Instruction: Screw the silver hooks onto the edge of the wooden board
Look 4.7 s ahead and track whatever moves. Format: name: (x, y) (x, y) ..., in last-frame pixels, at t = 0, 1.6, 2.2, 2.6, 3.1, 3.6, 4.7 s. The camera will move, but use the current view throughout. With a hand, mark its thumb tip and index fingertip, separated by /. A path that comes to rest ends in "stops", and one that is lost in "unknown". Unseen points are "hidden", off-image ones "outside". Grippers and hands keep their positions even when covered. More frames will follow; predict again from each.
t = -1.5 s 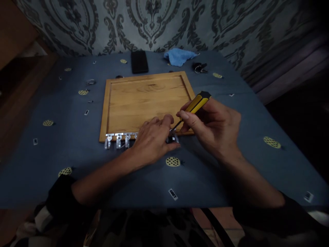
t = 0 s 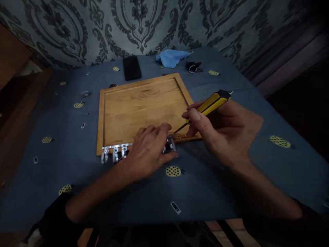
yellow and black screwdriver: (207, 108) (192, 119) (185, 117) (187, 119) (196, 114) (188, 116) (188, 117)
right hand: (186, 111)/(186, 113) (178, 129)/(177, 123) (167, 126)/(180, 129) (169, 125)/(180, 130) (172, 122)/(185, 122) (169, 127)/(178, 127) (166, 127)/(176, 130)

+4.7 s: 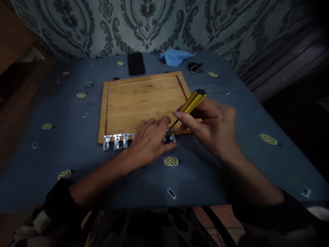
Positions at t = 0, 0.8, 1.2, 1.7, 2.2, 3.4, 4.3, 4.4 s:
yellow and black screwdriver: (191, 106) (214, 96) (203, 100) (203, 99) (205, 99) (216, 94) (185, 101) (181, 103)
small metal screw: (88, 104) (88, 104) (88, 104) (88, 104) (88, 104) (88, 104) (83, 95) (82, 94)
left hand: (174, 143)/(170, 126) (175, 144)/(169, 126) (175, 145)/(170, 127) (174, 145)/(170, 125) (173, 143)/(171, 125) (175, 144)/(170, 129) (82, 98)/(86, 95) (83, 102)/(86, 99)
right hand: (170, 115)/(178, 119) (190, 98)/(194, 106) (180, 104)/(185, 109) (180, 104)/(187, 109) (184, 102)/(184, 106) (189, 102)/(190, 101) (186, 95)/(193, 88) (185, 99)/(189, 92)

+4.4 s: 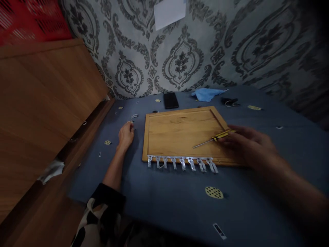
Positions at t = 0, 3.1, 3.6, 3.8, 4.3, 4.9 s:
yellow and black screwdriver: (219, 137) (213, 141) (221, 141) stops
small metal screw: (132, 122) hidden hidden (207, 143) (215, 143) hidden
left hand: (132, 128)/(134, 126) (148, 129)/(148, 130) (202, 140)/(198, 143) (208, 142)/(202, 145) (218, 145)/(213, 145) (212, 147)/(209, 150)
right hand: (223, 133)/(226, 127) (213, 136)/(215, 136) (209, 146)/(202, 148) (209, 144)/(206, 149) (217, 142)/(214, 147) (228, 143)/(225, 147)

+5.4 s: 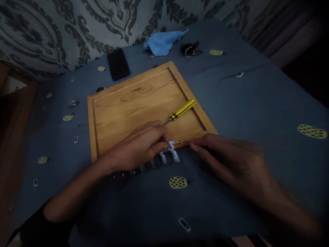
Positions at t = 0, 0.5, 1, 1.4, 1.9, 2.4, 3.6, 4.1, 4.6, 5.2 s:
yellow and black screwdriver: (180, 112) (180, 112) (180, 112) (180, 112) (180, 112) (180, 112) (174, 116) (238, 120) (212, 136) (205, 139)
left hand: (168, 143)/(168, 146) (170, 144)/(167, 149) (172, 144)/(166, 148) (171, 145)/(168, 147) (174, 140)/(172, 142) (179, 164)/(173, 138) (177, 161)/(167, 138) (177, 161)/(167, 143) stops
right hand: (192, 145)/(186, 148) (196, 149)/(186, 151) (199, 150)/(188, 153) (200, 151)/(188, 152) (201, 151)/(190, 154) (195, 147)/(187, 150) (180, 116)/(170, 113) unknown

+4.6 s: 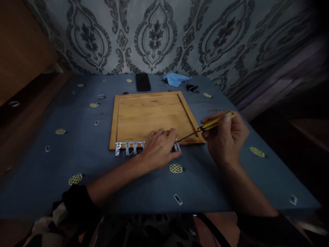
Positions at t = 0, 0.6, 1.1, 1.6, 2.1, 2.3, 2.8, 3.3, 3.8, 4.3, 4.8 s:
yellow and black screwdriver: (209, 125) (206, 126) (193, 120) (196, 121) (192, 120) (189, 122) (200, 118) (200, 119) (198, 122) (196, 123) (202, 122)
right hand: (223, 112)/(212, 121) (214, 116)/(207, 123) (184, 126)/(182, 117) (191, 123)/(186, 115) (183, 125)/(183, 115) (181, 126)/(179, 122) (196, 117)/(191, 115) (194, 117)/(191, 118) (184, 123)/(191, 122) (186, 127)/(187, 126) (191, 120)/(196, 125)

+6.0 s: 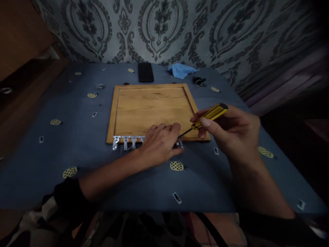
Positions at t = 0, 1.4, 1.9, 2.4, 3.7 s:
right hand: (198, 118)/(198, 114) (194, 122)/(201, 121) (197, 116)/(206, 120) (195, 116)/(207, 121) (198, 120)/(198, 119)

